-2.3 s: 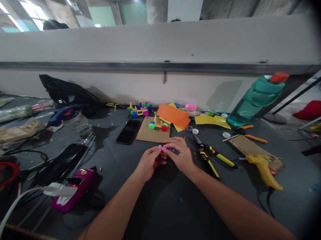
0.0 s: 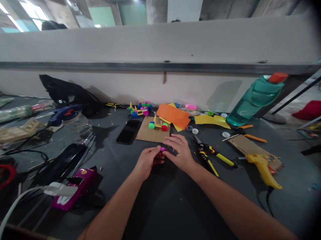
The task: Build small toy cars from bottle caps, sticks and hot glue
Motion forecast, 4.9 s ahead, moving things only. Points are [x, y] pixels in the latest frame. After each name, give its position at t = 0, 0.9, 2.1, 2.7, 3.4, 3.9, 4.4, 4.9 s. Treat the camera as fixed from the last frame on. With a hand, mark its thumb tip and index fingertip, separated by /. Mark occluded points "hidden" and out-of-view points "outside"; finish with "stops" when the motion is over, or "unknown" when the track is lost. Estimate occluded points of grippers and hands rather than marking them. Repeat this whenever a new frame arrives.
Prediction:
left hand: [162, 146]/[164, 151] [165, 149]/[165, 150] [162, 146]/[164, 149] [163, 147]/[164, 149] [159, 144]/[161, 144] stops

